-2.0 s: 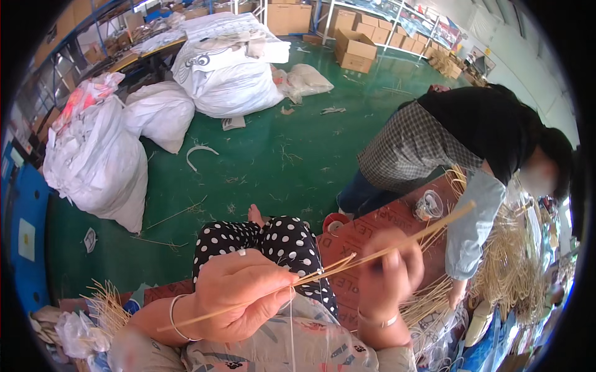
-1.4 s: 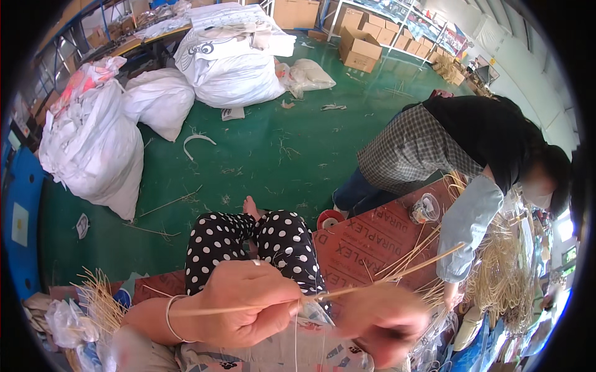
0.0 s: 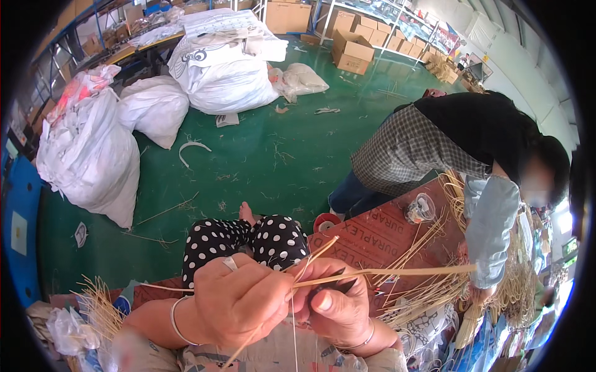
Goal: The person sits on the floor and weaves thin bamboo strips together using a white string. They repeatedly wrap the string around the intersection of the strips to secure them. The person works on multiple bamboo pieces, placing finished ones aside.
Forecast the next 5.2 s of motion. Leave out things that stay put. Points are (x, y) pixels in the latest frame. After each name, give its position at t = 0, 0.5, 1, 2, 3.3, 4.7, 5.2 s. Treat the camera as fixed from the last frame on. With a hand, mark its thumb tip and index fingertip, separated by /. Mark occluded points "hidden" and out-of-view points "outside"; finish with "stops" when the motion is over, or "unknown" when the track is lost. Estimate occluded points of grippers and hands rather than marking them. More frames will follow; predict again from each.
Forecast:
bent bamboo strip piece: (300, 284) (292, 289) (300, 291) (298, 301) (342, 320) (310, 324) (285, 267)
white string: (294, 333) (286, 334) (294, 335) (285, 339) (367, 342) (311, 349) (281, 321)
small black thread snips: (317, 294) hidden hidden hidden hidden hidden (333, 303)
left hand: (287, 291)/(289, 279) (275, 293)/(280, 282) (285, 297)/(290, 286) (284, 307)/(287, 296) (324, 325)/(328, 316) (289, 320)/(290, 314) (281, 281)/(280, 271)
right hand: (313, 299)/(295, 275) (308, 305)/(305, 295) (300, 311)/(303, 302) (284, 295)/(287, 295) outside (306, 313)/(309, 317) (309, 304)/(325, 277)

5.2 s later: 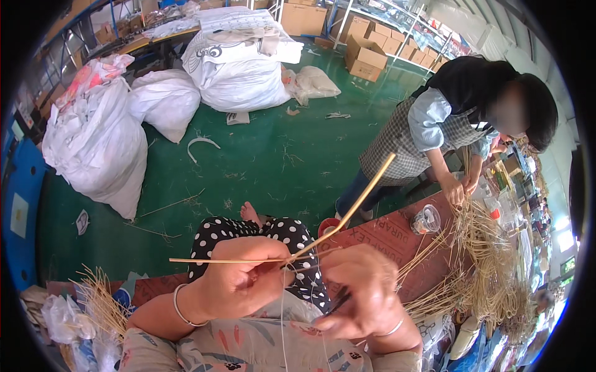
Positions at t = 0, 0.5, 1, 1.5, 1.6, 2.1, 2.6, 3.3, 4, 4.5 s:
bent bamboo strip piece: (291, 259) (306, 269) (82, 211) hidden hidden hidden hidden hidden hidden hidden
bent bamboo strip piece: hidden hidden hidden hidden hidden hidden hidden (441, 299) (283, 113) (215, 89)
white string: (282, 316) (298, 324) hidden hidden hidden hidden hidden hidden hidden hidden
small black thread snips: (339, 299) (310, 278) (358, 247) (388, 290) (396, 290) (395, 281) (393, 272) hidden hidden hidden
left hand: (285, 274)/(285, 264) (307, 292)/(307, 274) (85, 199)/(88, 196) (107, 279)/(103, 276) (110, 272)/(105, 269) (125, 238)/(116, 233) (142, 247)/(136, 244) (170, 241)/(167, 239) (207, 158)/(213, 134) (163, 85)/(188, 72)
right hand: (313, 300)/(333, 271) (331, 276)/(326, 261) (348, 251)/(357, 241) (381, 292)/(385, 293) (391, 292)/(394, 295) (415, 306)/(415, 310) (393, 274)/(392, 277) (436, 299)/(435, 301) (316, 268)/(320, 268) (292, 274)/(295, 271)

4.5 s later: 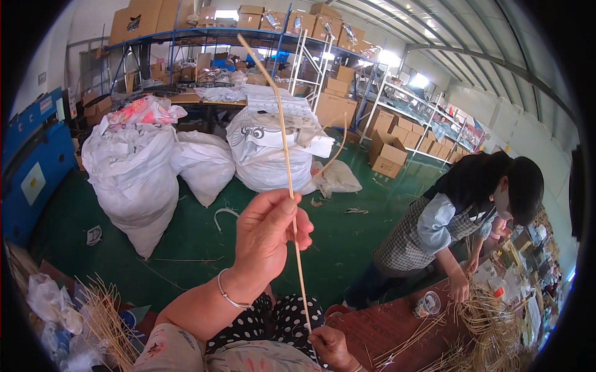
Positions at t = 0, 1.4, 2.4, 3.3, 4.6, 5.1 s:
bent bamboo strip piece: (292, 195) (345, 288) (346, 337) (337, 336) (339, 340) (325, 296)
white string: hidden hidden (337, 361) (325, 360) (334, 357) (320, 336)
small black thread snips: hidden hidden hidden hidden (349, 356) (338, 341)
left hand: (287, 201)/(299, 195) (323, 290)/(320, 288) (339, 341)/(341, 334) (327, 338)/(328, 335) (322, 342)/(331, 332) (312, 307)/(319, 303)
right hand: (310, 337)/(313, 336) (388, 334)/(392, 331) (330, 339)/(330, 337) (328, 334)/(326, 332) (325, 348)/(330, 334) (319, 342)/(322, 339)

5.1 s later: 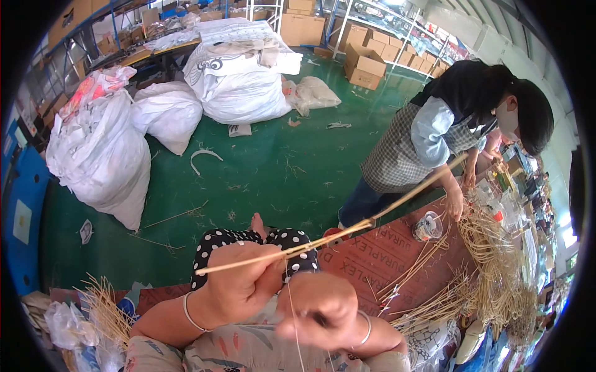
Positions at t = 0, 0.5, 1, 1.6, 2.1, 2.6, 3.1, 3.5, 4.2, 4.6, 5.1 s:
bent bamboo strip piece: (293, 250) (306, 344) (288, 255) (295, 264) (304, 262) (300, 264) (321, 329) (315, 339) (307, 286) (309, 300) (303, 316)
white string: (292, 312) (315, 350) (292, 315) (290, 326) (305, 329) (318, 317) (328, 337) (336, 355) (303, 328) (306, 342) (300, 348)
small black thread snips: (319, 319) hidden hidden (310, 281) (303, 270) (373, 261) (387, 277) (373, 288) (350, 304) (347, 327) (357, 283)
left hand: (279, 268)/(285, 263) (288, 339)/(294, 331) (281, 264)/(282, 258) (291, 289)/(288, 271) (302, 288)/(299, 271) (289, 272)/(289, 260) (295, 331)/(302, 324) (295, 346)/(299, 337) (296, 295)/(297, 287) (292, 308)/(297, 298) (295, 323)/(298, 317)
right hand: (291, 322)/(295, 317) (362, 350)/(365, 355) (285, 282)/(287, 278) (297, 292)/(304, 267) (294, 276)/(313, 262) (348, 258)/(347, 260) (393, 298)/(361, 292) (340, 339)/(333, 337) (333, 304)/(333, 287) (306, 321)/(309, 309) (352, 297)/(342, 279)

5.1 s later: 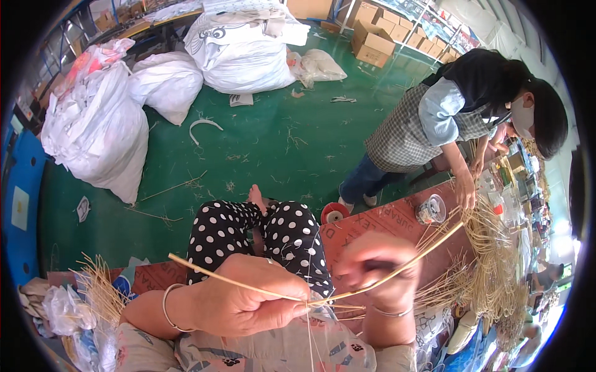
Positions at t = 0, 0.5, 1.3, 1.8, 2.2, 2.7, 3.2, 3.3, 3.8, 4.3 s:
bent bamboo strip piece: (313, 303) (316, 318) (299, 279) (120, 210) (315, 245) (312, 283) (295, 232) (299, 275) (301, 297) (285, 234)
white string: (310, 339) (304, 349) (292, 325) (347, 342) (393, 349) (308, 327) (296, 289) (297, 298) (303, 333) (275, 309)
small black thread snips: (374, 266) hidden hidden hidden (373, 307) (333, 313) (330, 323) (331, 317) (335, 295) (339, 273)
left hand: (304, 311)/(307, 303) (298, 326)/(306, 318) (275, 283)/(272, 279) (119, 224)/(119, 218) (281, 254)/(299, 245) (290, 291)/(297, 276) (272, 246)/(281, 239) (274, 281)/(284, 273) (278, 293)/(280, 284) (275, 241)/(280, 235)
right hand: (368, 282)/(357, 261) (333, 313)/(325, 303) (393, 347)/(375, 340) (399, 367)/(387, 356) (393, 308)/(337, 333) (299, 281)/(307, 281) (296, 328)/(297, 317) outside (295, 290)/(297, 284) (311, 279)/(331, 247)

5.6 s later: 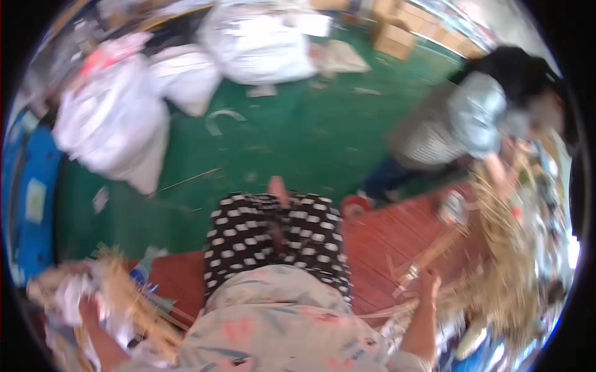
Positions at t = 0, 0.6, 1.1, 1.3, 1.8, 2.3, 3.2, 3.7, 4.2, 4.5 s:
bent bamboo strip piece: hidden hidden hidden hidden hidden hidden hidden (430, 317) (448, 317) (477, 312)
left hand: (82, 277)/(87, 282) (127, 223)/(125, 224) (145, 217)/(140, 215) (161, 221)/(157, 217) (180, 225)/(174, 222) (184, 225)/(177, 221) (194, 230)/(189, 225) (196, 230)/(190, 225) (197, 228)/(192, 225) (217, 228)/(212, 224)
right hand: (421, 269)/(423, 268) (413, 301)/(413, 305) (422, 297)/(419, 300) (427, 294)/(423, 299) (420, 300)/(419, 306) (430, 295)/(426, 300) (424, 312)/(424, 316) (423, 316)/(422, 319) (444, 316)/(440, 317) (470, 311)/(465, 313)

